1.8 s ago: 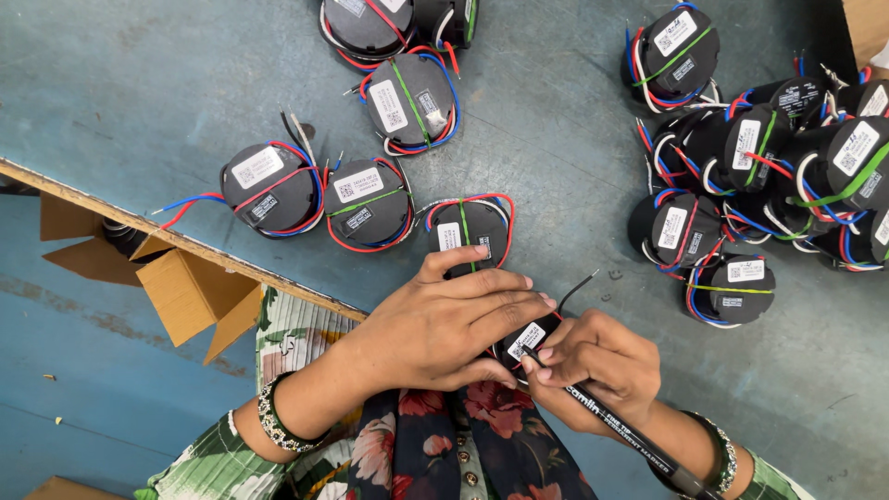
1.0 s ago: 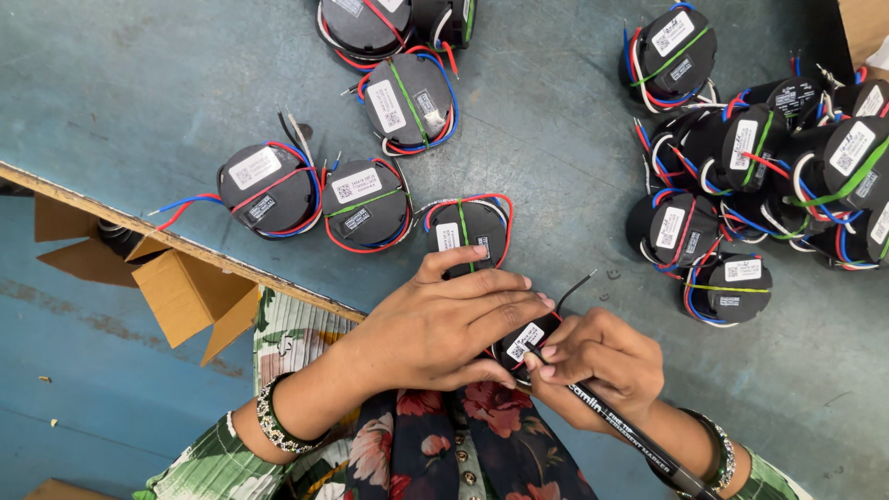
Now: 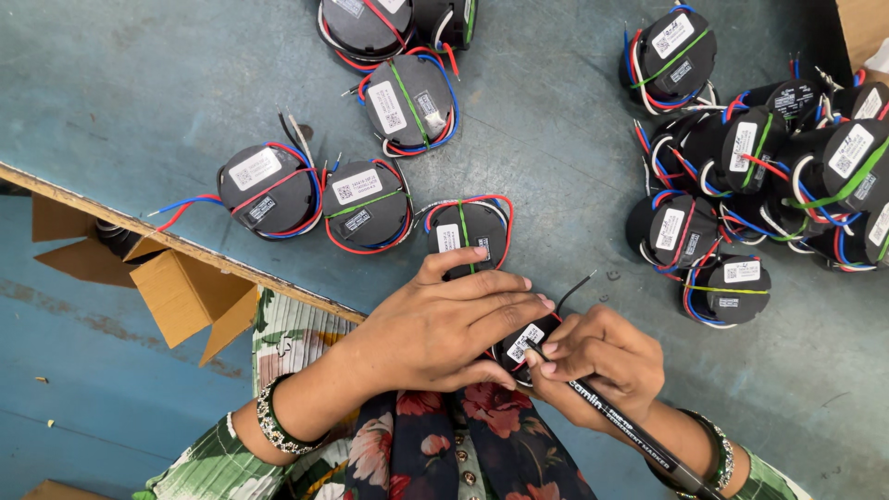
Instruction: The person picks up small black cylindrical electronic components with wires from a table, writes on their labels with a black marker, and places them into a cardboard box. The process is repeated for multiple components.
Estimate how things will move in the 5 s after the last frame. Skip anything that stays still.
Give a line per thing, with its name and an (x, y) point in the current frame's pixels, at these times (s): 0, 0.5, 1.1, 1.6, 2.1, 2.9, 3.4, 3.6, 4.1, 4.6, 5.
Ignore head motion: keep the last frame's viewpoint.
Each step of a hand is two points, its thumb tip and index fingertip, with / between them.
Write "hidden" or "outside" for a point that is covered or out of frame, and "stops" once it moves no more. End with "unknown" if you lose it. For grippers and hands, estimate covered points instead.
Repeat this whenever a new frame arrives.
black marker pen: (629, 428) (632, 428) (634, 429) (640, 431) (631, 468) (676, 478) (684, 465) (651, 462) (613, 440) (610, 433) (608, 431)
black round component with red band: (525, 342) (527, 342) (527, 343) (528, 345) (543, 273) (808, 66) stops
black round component with green band: (467, 233) (467, 233) (467, 233) (467, 233) (467, 233) (467, 233) (529, 302) (532, 351) stops
left hand: (512, 386)/(545, 308) (514, 387)/(546, 307) (514, 388)/(546, 309) (513, 391)/(544, 309) (546, 321)/(553, 222) (694, 151)/(713, 59) (519, 374)/(554, 288) (524, 419)/(576, 319) (524, 413)/(564, 305) stops
right hand: (530, 358)/(556, 366) (531, 356)/(559, 366) (531, 351)/(560, 361) (534, 358)/(564, 370) (541, 393)/(569, 414) (550, 377)/(582, 400) (560, 378)/(592, 399) (548, 380)/(576, 398) (533, 374)/(559, 385) stops

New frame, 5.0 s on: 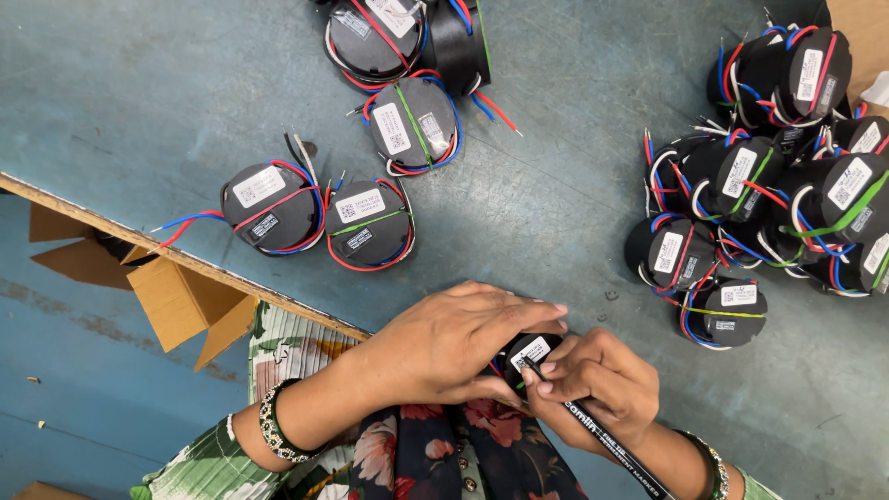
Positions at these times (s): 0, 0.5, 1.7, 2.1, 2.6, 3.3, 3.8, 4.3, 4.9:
black marker pen: (603, 436) (602, 433) (612, 437) (607, 437) (619, 437) (617, 435) (625, 436) (626, 437) (621, 466)
black round component with green band: (528, 357) (527, 357) (527, 357) (528, 358) (529, 358) (529, 356) (530, 358) (530, 357) (551, 303)
left hand: (518, 415)/(556, 308) (517, 414)/(556, 306) (514, 413)/(557, 307) (514, 414)/(557, 308) (517, 413)/(557, 309) (517, 412)/(558, 306) (517, 412)/(557, 308) (519, 411)/(558, 308) (545, 341)/(558, 245)
right hand: (524, 375)/(552, 387) (528, 374)/(553, 386) (534, 369)/(561, 383) (529, 370)/(555, 383) (536, 368)/(565, 383) (533, 367)/(561, 382) (536, 363)/(565, 378) (537, 363)/(567, 380) (542, 402)/(568, 420)

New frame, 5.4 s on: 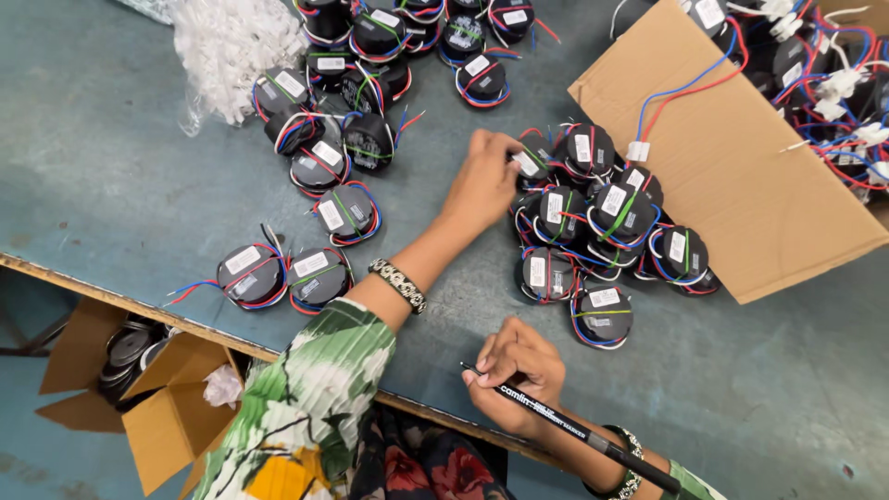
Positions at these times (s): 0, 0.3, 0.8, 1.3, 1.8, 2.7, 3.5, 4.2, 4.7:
black marker pen: (572, 429) (573, 417) (532, 394) (573, 403) (594, 411) (531, 421) (521, 415) (527, 414) (529, 415)
black round component with green band: (532, 160) (535, 179) stops
black round component with red band: (511, 18) (511, 18) outside (515, 119) (452, 310) (446, 341) stops
black round component with red band: (482, 78) (482, 78) (482, 78) (472, 157) (409, 230) stops
left hand: (516, 161)/(512, 142) (519, 85)/(516, 24) (562, 22)/outside (506, 151)/(520, 92) (427, 311)/(484, 298) (452, 409)/(471, 336) stops
right hand: (469, 372)/(495, 383) (474, 362)/(500, 372) (480, 354)/(507, 370) (485, 346)/(510, 357) (493, 353)/(517, 363) (464, 381)/(484, 387) stops

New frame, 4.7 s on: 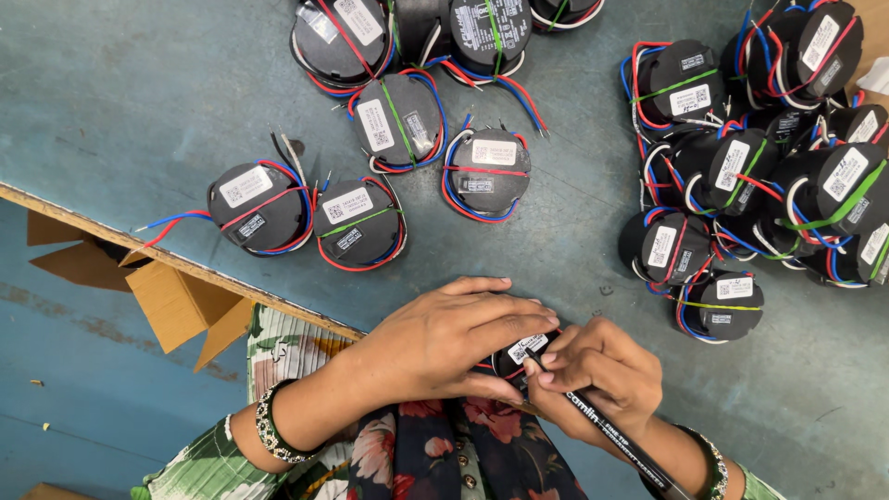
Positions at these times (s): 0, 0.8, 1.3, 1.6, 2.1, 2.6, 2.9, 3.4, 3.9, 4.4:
black marker pen: (611, 429) (616, 429) (622, 428) (619, 428) (624, 428) (626, 430) (626, 430) (625, 458) (655, 466) (671, 457)
black round component with red band: (525, 351) (527, 351) (527, 351) (527, 350) (528, 349) (527, 351) (527, 351) (527, 322) outside outside
black round component with printed face: (564, 4) (564, 4) (564, 4) (564, 4) (564, 4) (564, 4) (564, 4) (564, 4) (564, 4) (637, 17)
left hand: (516, 410)/(550, 325) (517, 411)/(550, 324) (519, 412)/(552, 324) (518, 412)/(550, 322) (519, 408)/(550, 322) (519, 411)/(549, 323) (519, 413)/(551, 323) (529, 371)/(550, 288) outside (577, 59)/outside
right hand: (525, 363)/(551, 376) (531, 359)/(558, 376) (535, 358)/(564, 373) (531, 358)/(559, 372) (533, 355)/(562, 372) (537, 355)/(564, 371) (537, 356)/(565, 373) (542, 393)/(571, 414) (535, 370)/(568, 391) (545, 360)/(579, 380)

